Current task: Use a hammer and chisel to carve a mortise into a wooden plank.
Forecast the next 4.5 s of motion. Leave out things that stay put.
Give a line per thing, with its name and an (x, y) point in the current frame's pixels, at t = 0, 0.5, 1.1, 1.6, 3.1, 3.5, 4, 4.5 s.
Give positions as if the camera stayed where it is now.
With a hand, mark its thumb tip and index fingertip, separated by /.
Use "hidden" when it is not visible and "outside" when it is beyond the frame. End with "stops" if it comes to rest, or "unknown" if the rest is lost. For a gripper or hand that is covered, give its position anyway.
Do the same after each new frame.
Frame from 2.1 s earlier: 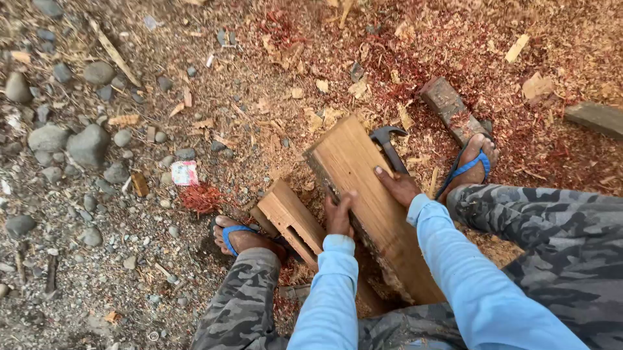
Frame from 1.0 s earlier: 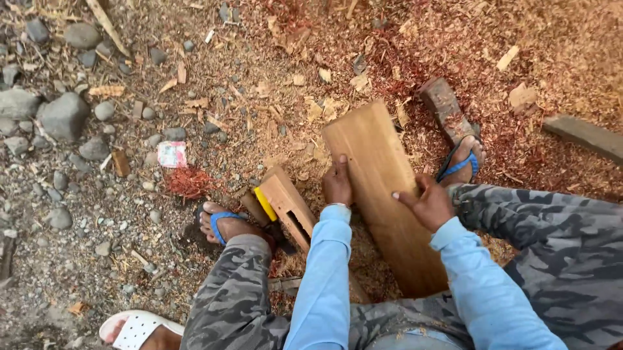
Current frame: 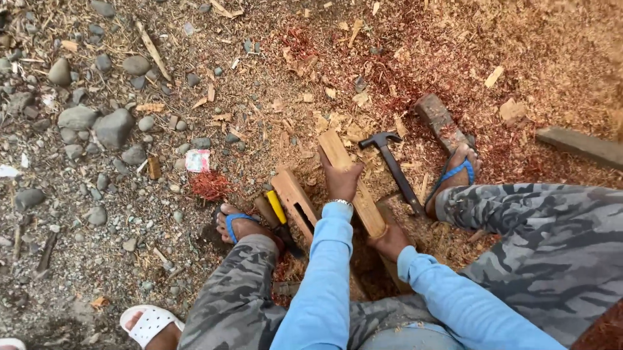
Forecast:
light brown wooden plank: (364, 206) (367, 217) (354, 214) (359, 218) stops
claw hammer: (393, 167) (393, 167) (387, 164) (395, 164) (581, 170) (599, 194) outside outside
yellow-handled chisel: (282, 219) (282, 219) (282, 219) (282, 219) (268, 185) (330, 187) (329, 186) (318, 143)
left hand: (361, 167)/(316, 148) (358, 174)/(313, 156) (353, 211)/(329, 196) (254, 198)/(257, 191) (253, 144)/(253, 136) (354, 163)/(346, 172) (347, 164)/(338, 175) (329, 122)/(328, 131)
right hand: (369, 242)/(376, 231) (369, 245)/(376, 216) (402, 172)/(411, 170) (398, 191)/(409, 184) (557, 141)/(580, 134) (565, 147)/(585, 131) (582, 156)/(595, 142) (608, 168)/(611, 147)

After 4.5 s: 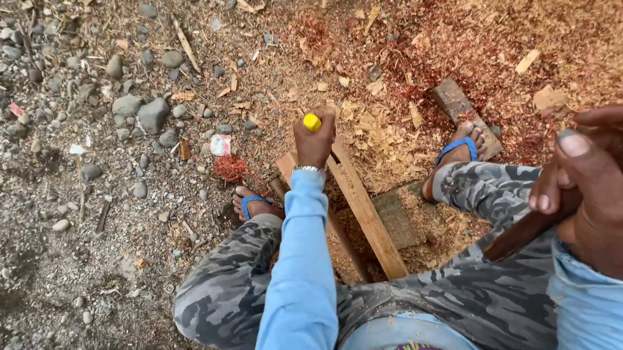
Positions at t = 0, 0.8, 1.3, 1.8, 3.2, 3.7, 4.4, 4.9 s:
claw hammer: (569, 194) (551, 145) (515, 142) (512, 170) (386, 112) (359, 151) (471, 210) (460, 214)
yellow-handled chisel: (315, 129) (313, 102) (314, 91) (323, 166) (310, 139) (317, 181) (314, 206) (317, 207)
left hand: (332, 112)/(331, 121) (327, 87)/(325, 96) (323, 73)/(326, 86) (298, 149)/(330, 159) (339, 117)/(338, 123) (356, 155)/(342, 170) (345, 175)/(338, 191) (350, 174)/(341, 191)
right hand: (567, 141)/(579, 122) (515, 131)/(536, 137) (480, 152)/(501, 152) (480, 180)/(494, 147) (376, 111)/(384, 55) (382, 159)/(376, 108) (447, 201)/(468, 189) (439, 206)/(461, 192)

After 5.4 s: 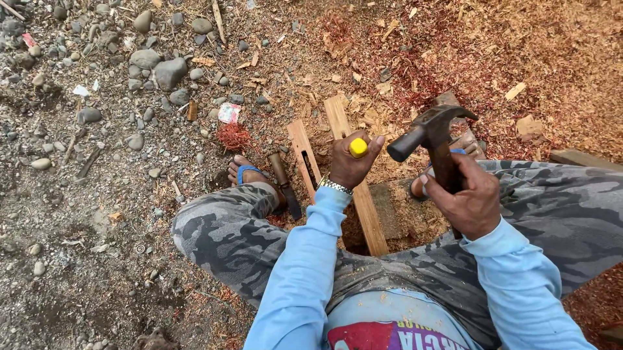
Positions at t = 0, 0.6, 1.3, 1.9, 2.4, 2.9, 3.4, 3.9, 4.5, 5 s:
claw hammer: (443, 163) (437, 164) (391, 172) (392, 183) (413, 191) (417, 164) (429, 163) (428, 164) (423, 167) (424, 170)
yellow-handled chisel: (357, 149) (353, 152) (352, 165) hidden hidden (358, 118) (331, 158) stops
left hand: (381, 137)/(367, 154) (377, 141)/(363, 156) (380, 152)/(378, 148) (375, 161)/(365, 167) (375, 161)/(369, 162) (378, 105)/(370, 118) (349, 144)/(343, 158) stops
right hand: (424, 178)/(439, 161) (419, 183)/(439, 154) (406, 202)/(405, 154) (407, 214)/(403, 156) (417, 213)/(430, 163) (421, 184)/(431, 171) (418, 173)/(433, 161) (416, 173)/(429, 160) (414, 176)/(428, 168) (414, 178)/(425, 168)

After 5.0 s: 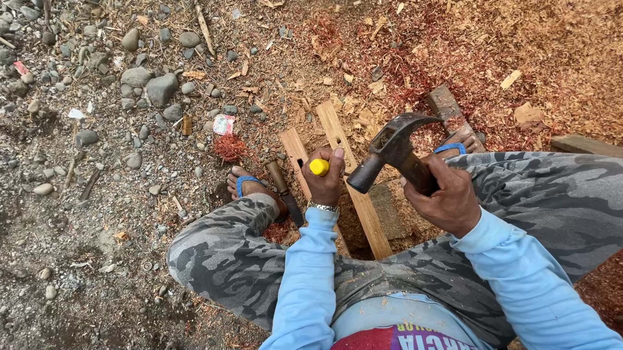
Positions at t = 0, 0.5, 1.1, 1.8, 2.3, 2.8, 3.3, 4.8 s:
claw hammer: (415, 172) (403, 175) (391, 195) (379, 185) (385, 159) (468, 129) (471, 127) (461, 133)
yellow-handled chisel: (323, 169) (336, 166) hidden hidden (333, 137) (318, 143) (321, 177) (307, 127)
left hand: (340, 150)/(335, 167) (363, 158)/(356, 154) (365, 163)/(361, 166) (367, 159)/(362, 162) (361, 155)/(360, 154) (348, 138)/(342, 133) (330, 176)/(340, 143) (321, 105)/(315, 120)
right hand: (405, 182)/(416, 170) (401, 196)/(404, 164) (404, 210)/(398, 179) (415, 204)/(402, 179) (407, 184)/(407, 155) (431, 152)/(443, 139) (435, 145)/(444, 137) (426, 151)/(436, 142)

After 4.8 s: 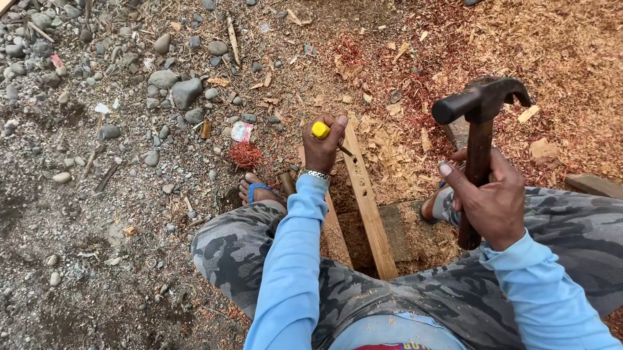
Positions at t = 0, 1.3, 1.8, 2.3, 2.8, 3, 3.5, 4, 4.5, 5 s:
claw hammer: (479, 154) (397, 168) (396, 171) (397, 173) (416, 163) (434, 156) (428, 165) (427, 166) (432, 191) (415, 195)
yellow-handled chisel: (329, 138) (355, 157) (363, 170) (370, 182) (378, 194) (357, 164) (336, 146) (336, 146) (358, 156) (363, 158)
left hand: (343, 118)/(337, 132) (377, 145)/(370, 139) (383, 149)/(370, 135) (380, 144)/(378, 142) (401, 206)/(384, 202) (385, 159)/(374, 167) (349, 131)/(340, 144) (349, 130)/(340, 144) (378, 144)/(364, 156) (380, 150)/(367, 155)
right hand: (445, 169)/(455, 160) (398, 186)/(407, 166) (402, 191)/(410, 175) (401, 192)/(412, 176) (414, 183)/(428, 177) (421, 175)/(434, 163) (414, 180)/(427, 168) (414, 180)/(428, 169) (414, 196)/(427, 183) (409, 205)/(422, 190)

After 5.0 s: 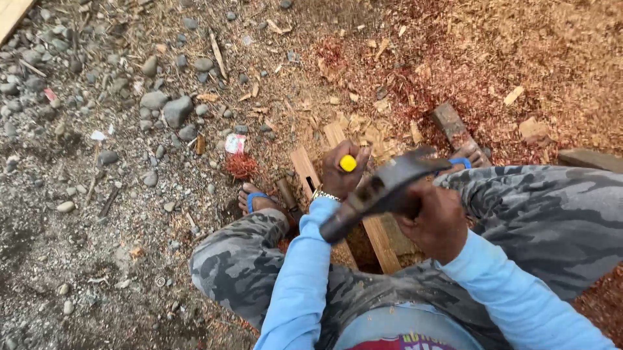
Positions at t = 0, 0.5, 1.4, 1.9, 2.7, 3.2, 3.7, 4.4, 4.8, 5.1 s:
claw hammer: (401, 197) (380, 180) (500, 214) (517, 203) (501, 141) (515, 149) (489, 151) (481, 151) stops
yellow-handled chisel: (348, 164) (314, 174) (276, 185) (305, 212) (305, 212) (305, 212) (305, 212) (305, 212) hidden hidden
wooden-handled chisel: (289, 198) (289, 198) (286, 191) (285, 189) (302, 146) (370, 236) (332, 156) (325, 152) (343, 163) (343, 163)
left hand: (366, 153)/(355, 159) (339, 143)/(352, 153) (282, 175)/(268, 170) (296, 196)/(279, 188) (312, 148)/(307, 142) (364, 245)/(372, 237) (353, 155)/(349, 133) (362, 139)/(342, 121) (381, 156)/(367, 138) (380, 156)/(366, 133)
right hand: (396, 208)/(407, 192) (390, 201)/(400, 176) (488, 163)/(492, 152) (521, 163)/(524, 169) (471, 149)/(473, 134) (485, 153)/(484, 144) (465, 158)/(462, 147) (457, 159)/(456, 147) stops

